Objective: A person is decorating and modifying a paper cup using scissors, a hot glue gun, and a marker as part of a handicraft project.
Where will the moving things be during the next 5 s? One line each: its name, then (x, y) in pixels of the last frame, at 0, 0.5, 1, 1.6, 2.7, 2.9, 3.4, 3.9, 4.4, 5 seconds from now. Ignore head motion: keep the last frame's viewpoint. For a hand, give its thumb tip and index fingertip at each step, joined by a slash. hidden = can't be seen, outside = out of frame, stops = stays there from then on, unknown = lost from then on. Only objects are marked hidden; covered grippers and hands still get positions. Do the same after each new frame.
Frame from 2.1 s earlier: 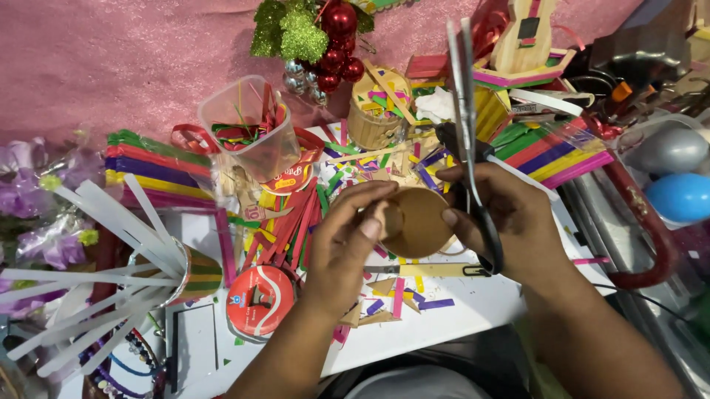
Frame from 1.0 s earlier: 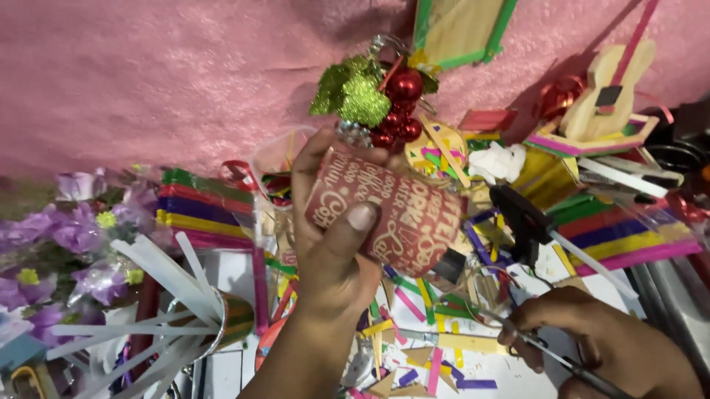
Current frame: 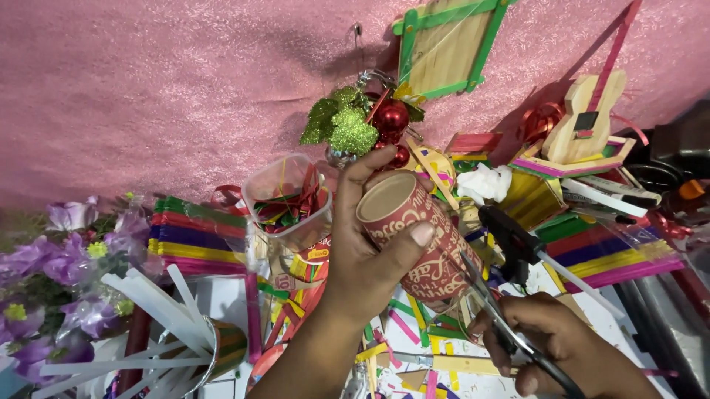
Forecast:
red printed paper cup: (419, 239) (425, 244) (460, 212) (462, 207) (462, 202) (465, 204) (463, 207) (460, 207) (448, 199) (444, 197)
black-handled scissors: (508, 330) (503, 330) (513, 319) (514, 315) (518, 319) (517, 317) (517, 311) (516, 310) (505, 307) (504, 307)
left hand: (423, 225)/(391, 157) (424, 230)/(389, 162) (467, 288)/(423, 167) (478, 273)/(428, 182) (474, 273)/(416, 172) (478, 278)/(418, 171) (475, 284)/(426, 171) (473, 277)/(426, 174) (462, 267)/(408, 165) (458, 266)/(400, 162)
right hand: (526, 379)/(474, 337) (539, 392)/(471, 342) (526, 373)/(476, 318) (528, 371)/(475, 319) (538, 377)/(476, 321) (535, 376)/(477, 323) (525, 365)/(478, 314) (526, 368)/(479, 317) (514, 365)/(478, 320) (513, 366)/(480, 321)

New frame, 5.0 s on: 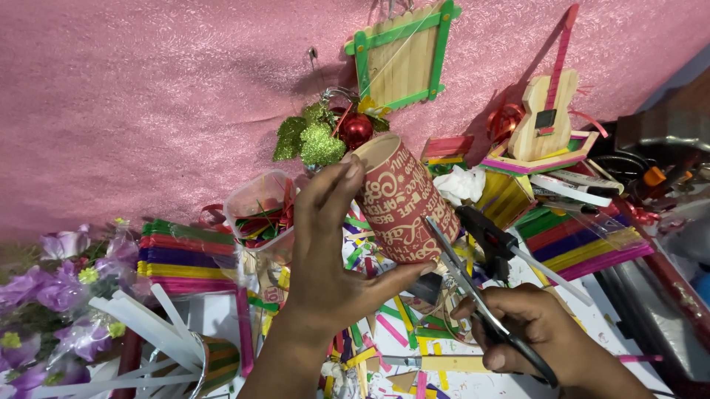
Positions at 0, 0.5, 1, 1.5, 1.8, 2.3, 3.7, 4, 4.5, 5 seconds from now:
red printed paper cup: (404, 202) (403, 201) (402, 202) (402, 202) (402, 202) (382, 191) (396, 287) (385, 291) (414, 301) (427, 315)
black-handled scissors: (479, 303) (479, 303) (479, 303) (478, 302) (476, 301) (477, 314) (449, 325) (444, 328) hidden hidden
left hand: (426, 266)/(357, 172) (427, 264)/(355, 172) (425, 265)/(356, 173) (426, 264)/(355, 173) (426, 266)/(354, 173) (404, 261)/(309, 161) (419, 343)/(382, 284) (405, 346)/(372, 279) (433, 356)/(399, 282) (441, 358)/(422, 294)
right hand: (488, 359)/(459, 319) (486, 359)/(461, 321) (483, 359)/(461, 323) (481, 361)/(463, 324) (478, 363)/(464, 326) (483, 378)/(463, 335) (457, 335)/(445, 311) (451, 341)/(439, 311) (446, 342)/(449, 309) (457, 335)/(449, 304)

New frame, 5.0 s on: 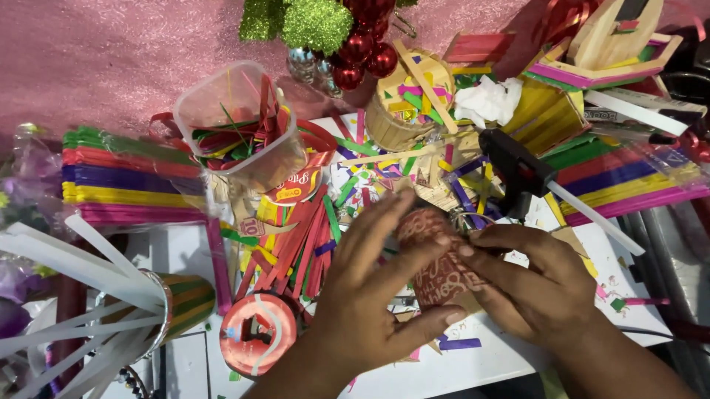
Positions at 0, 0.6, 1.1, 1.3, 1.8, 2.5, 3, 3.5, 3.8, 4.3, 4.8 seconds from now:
red printed paper cup: (442, 260) (446, 279) (446, 270) (433, 269) (431, 272) (389, 227) (337, 207) (348, 210) (358, 216) (407, 227) (427, 234)
plain wooden popsicle stick: (424, 85) (424, 85) (424, 85) (424, 85) (424, 85) (424, 85) (424, 85) (426, 90) (558, 155) (467, 254) (467, 253)
left hand: (458, 313)/(442, 237) (458, 333)/(436, 246) (455, 326)/(423, 219) (425, 302)/(436, 227) (436, 314)/(428, 225) (415, 277)/(359, 194) (342, 254)/(325, 182) (361, 269)/(338, 184) (364, 272)/(328, 187) (367, 291)/(363, 186) (399, 309)/(383, 198)
right hand: (474, 283)/(467, 247) (520, 304)/(501, 235) (486, 303)/(505, 222) (481, 297)/(510, 214) (474, 288)/(492, 231) (479, 266)/(486, 229) (441, 180)/(439, 146) (454, 132)/(449, 118) (604, 187)/(605, 177) (531, 206)/(524, 199) (527, 194)/(520, 178)

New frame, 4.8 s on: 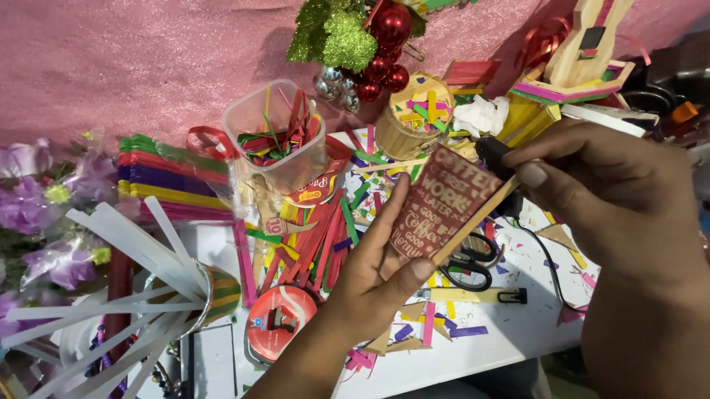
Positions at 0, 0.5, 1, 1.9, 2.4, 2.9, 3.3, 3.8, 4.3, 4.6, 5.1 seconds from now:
red printed paper cup: (444, 206) (447, 214) (458, 212) (464, 207) (462, 205) (461, 206) (460, 205) (431, 192) (411, 188) (434, 203) (421, 240)
plain wooden popsicle stick: (477, 219) (485, 221) (489, 226) (492, 228) (490, 226) (488, 227) (487, 228) (528, 192) (465, 180) (434, 174) (434, 174)
left hand: (425, 264)/(404, 183) (430, 267)/(416, 192) (441, 279)/(439, 221) (445, 265)/(445, 211) (441, 259)/(445, 208) (441, 259)/(444, 210) (439, 255)/(441, 205) (414, 239)/(398, 187) (398, 233)/(368, 178) (426, 239)/(404, 186) (431, 240)/(427, 214)
right hand: (522, 170)/(515, 159) (512, 204)/(519, 172) (516, 206)/(523, 171) (520, 216)/(517, 194) (511, 216)/(509, 205) (509, 214)/(501, 205) (508, 214)/(513, 213) (556, 185)/(548, 175) (483, 192)/(481, 161) (478, 225)/(472, 215) (453, 254)/(441, 254)

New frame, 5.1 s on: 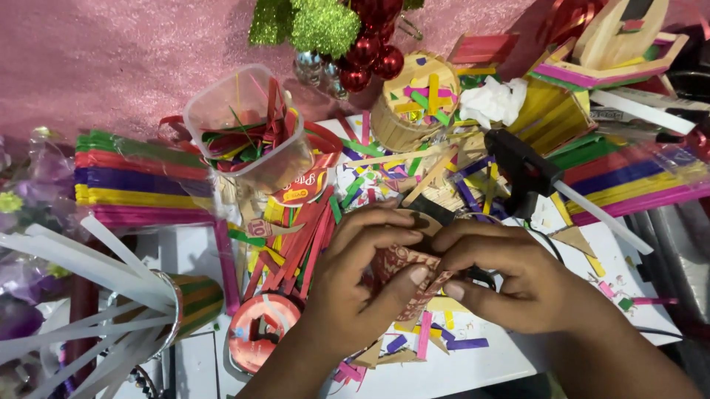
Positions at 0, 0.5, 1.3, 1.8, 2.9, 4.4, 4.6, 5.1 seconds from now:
red printed paper cup: (408, 266) (412, 251) (425, 242) (421, 254) (329, 211) (366, 222) (375, 226) (386, 228)
black-handled scissors: (466, 274) (466, 274) (466, 274) (466, 274) (438, 264) (473, 289) (477, 287) (492, 300)
left hand: (419, 267)/(417, 236) (423, 284)/(410, 257) (432, 276)/(405, 216) (410, 273)/(405, 221) (342, 263)/(309, 176) (366, 259)/(328, 192) (373, 262)/(341, 199) (385, 262)/(358, 196)
right hand: (446, 283)/(433, 281) (441, 273)/(438, 258) (468, 262)/(455, 246) (456, 277)/(480, 194) (472, 283)/(460, 252) (476, 332)/(483, 277) (479, 325)/(487, 274) (494, 344)/(492, 287)

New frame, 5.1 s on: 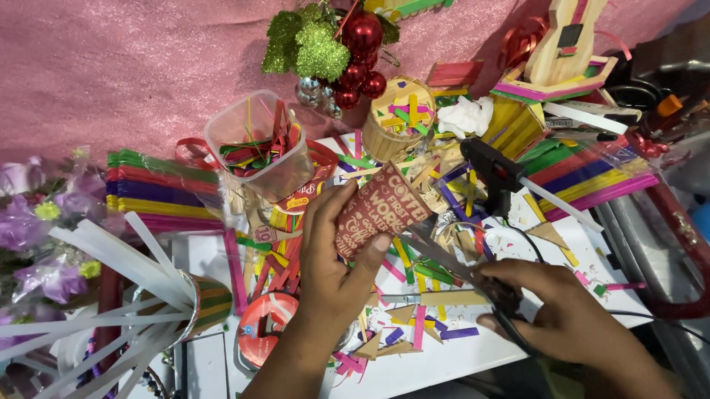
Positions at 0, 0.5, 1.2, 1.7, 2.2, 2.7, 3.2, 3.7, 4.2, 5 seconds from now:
red printed paper cup: (379, 212) (389, 215) (392, 211) (389, 206) (394, 209) (396, 203) (397, 205) (404, 204) (384, 197) (405, 216)
black-handled scissors: (475, 277) (479, 295) (486, 289) (482, 284) (487, 285) (480, 274) (478, 270) (484, 283) (483, 286) (469, 294)
left hand: (380, 238)/(355, 188) (391, 252)/(348, 190) (384, 249)/(357, 200) (369, 242)/(348, 193) (396, 251)/(355, 192) (395, 245)/(363, 202) (395, 246)/(362, 200) (398, 244)/(373, 202) (377, 241)/(345, 192) (404, 261)/(377, 202)
right hand: (483, 325)/(477, 272) (491, 341)/(475, 291) (514, 340)/(474, 301) (505, 337)/(476, 299) (505, 342)/(481, 295) (487, 323)/(485, 270) (485, 316)/(491, 267) (495, 329)/(485, 282) (506, 347)/(480, 305) (484, 348)/(472, 293)

